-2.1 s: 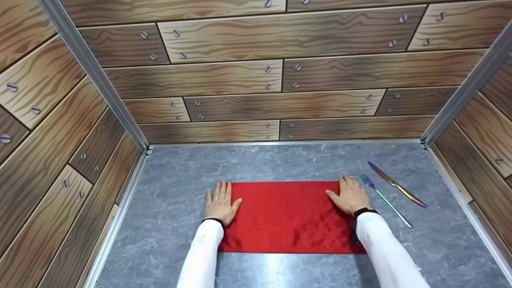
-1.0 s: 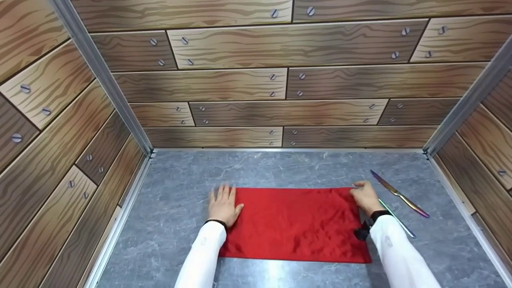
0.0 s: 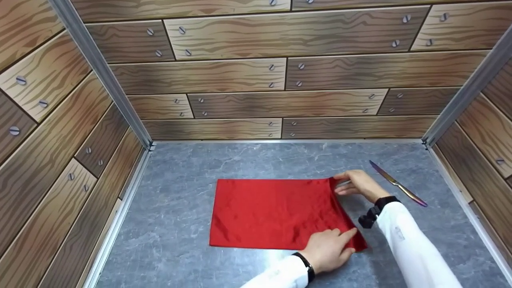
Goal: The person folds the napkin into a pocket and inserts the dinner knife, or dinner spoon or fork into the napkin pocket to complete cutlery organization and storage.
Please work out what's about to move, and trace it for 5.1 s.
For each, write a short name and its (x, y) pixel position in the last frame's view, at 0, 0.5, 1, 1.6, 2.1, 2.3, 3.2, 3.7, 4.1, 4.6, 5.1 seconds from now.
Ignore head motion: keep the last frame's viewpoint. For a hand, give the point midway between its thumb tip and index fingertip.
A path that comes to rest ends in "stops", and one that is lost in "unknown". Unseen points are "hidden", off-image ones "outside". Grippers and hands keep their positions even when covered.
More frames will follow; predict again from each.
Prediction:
red cloth napkin: (282, 214) (278, 213) (280, 213) (296, 212) (332, 221) (325, 223) (302, 223) (294, 222) stops
left hand: (361, 240) (359, 239) (353, 233) (363, 239) (398, 242) (380, 238) (282, 243) (272, 242) (267, 243) stops
right hand: (344, 178) (340, 177) (346, 176) (369, 176) (381, 171) (366, 173) (288, 178) (277, 184) stops

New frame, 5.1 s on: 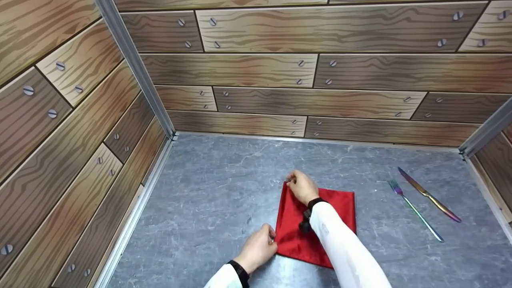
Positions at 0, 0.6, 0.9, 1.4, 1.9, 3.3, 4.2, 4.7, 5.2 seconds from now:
left hand: (281, 242) (282, 242) (286, 237) (290, 234) (290, 235) (296, 202) (289, 199) (295, 201) (306, 231)
right hand: (294, 183) (296, 183) (296, 183) (296, 184) (335, 184) (333, 204) (331, 204) (330, 202) (323, 230)

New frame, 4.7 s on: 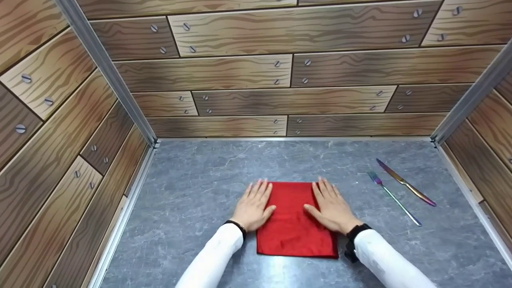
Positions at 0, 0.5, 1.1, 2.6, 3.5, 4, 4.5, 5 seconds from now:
left hand: (281, 199) (293, 228) (292, 230) (291, 230) (280, 200) (277, 199) (266, 206) (258, 228)
right hand: (315, 197) (309, 225) (311, 228) (310, 229) (322, 256) unknown

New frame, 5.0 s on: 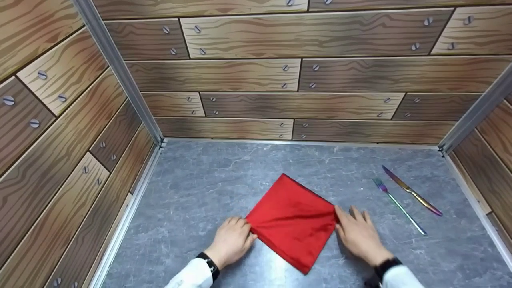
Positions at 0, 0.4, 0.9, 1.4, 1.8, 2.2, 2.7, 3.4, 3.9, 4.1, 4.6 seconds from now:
left hand: (261, 231) (266, 250) (269, 255) (273, 259) (277, 248) (313, 248) (343, 248) (341, 250) (338, 242) stops
right hand: (341, 218) (332, 199) (332, 198) (334, 197) (338, 199) (353, 230) (358, 249) (357, 248) (355, 246) stops

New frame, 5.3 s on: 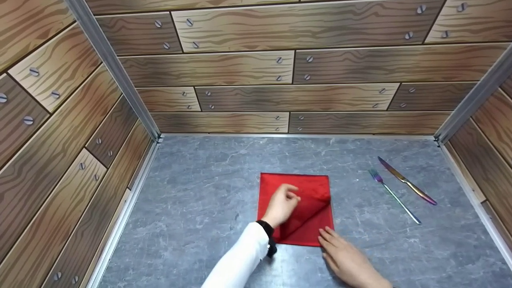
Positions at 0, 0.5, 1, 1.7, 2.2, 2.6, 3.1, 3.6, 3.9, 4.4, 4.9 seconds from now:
left hand: (304, 197) (285, 186) (277, 184) (275, 184) (274, 184) (273, 185) (272, 186) (283, 190) (289, 223) (288, 233) (287, 234)
right hand: (325, 246) (324, 246) (323, 246) (323, 247) (323, 247) (324, 247) (324, 247) (324, 247) (322, 238) (297, 218) (293, 218)

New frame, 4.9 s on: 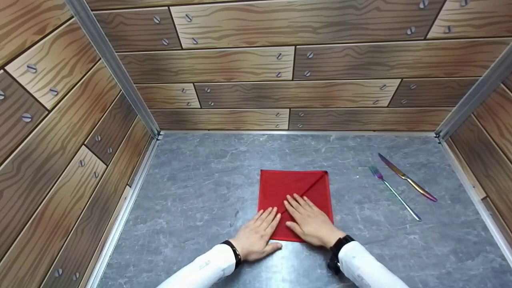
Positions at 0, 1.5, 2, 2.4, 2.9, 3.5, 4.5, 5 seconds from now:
red cloth napkin: (294, 206) (296, 206) (296, 206) (296, 206) (296, 206) hidden (301, 208) (311, 210)
right hand: (293, 214) (311, 190) (313, 188) (316, 184) (316, 185) unknown

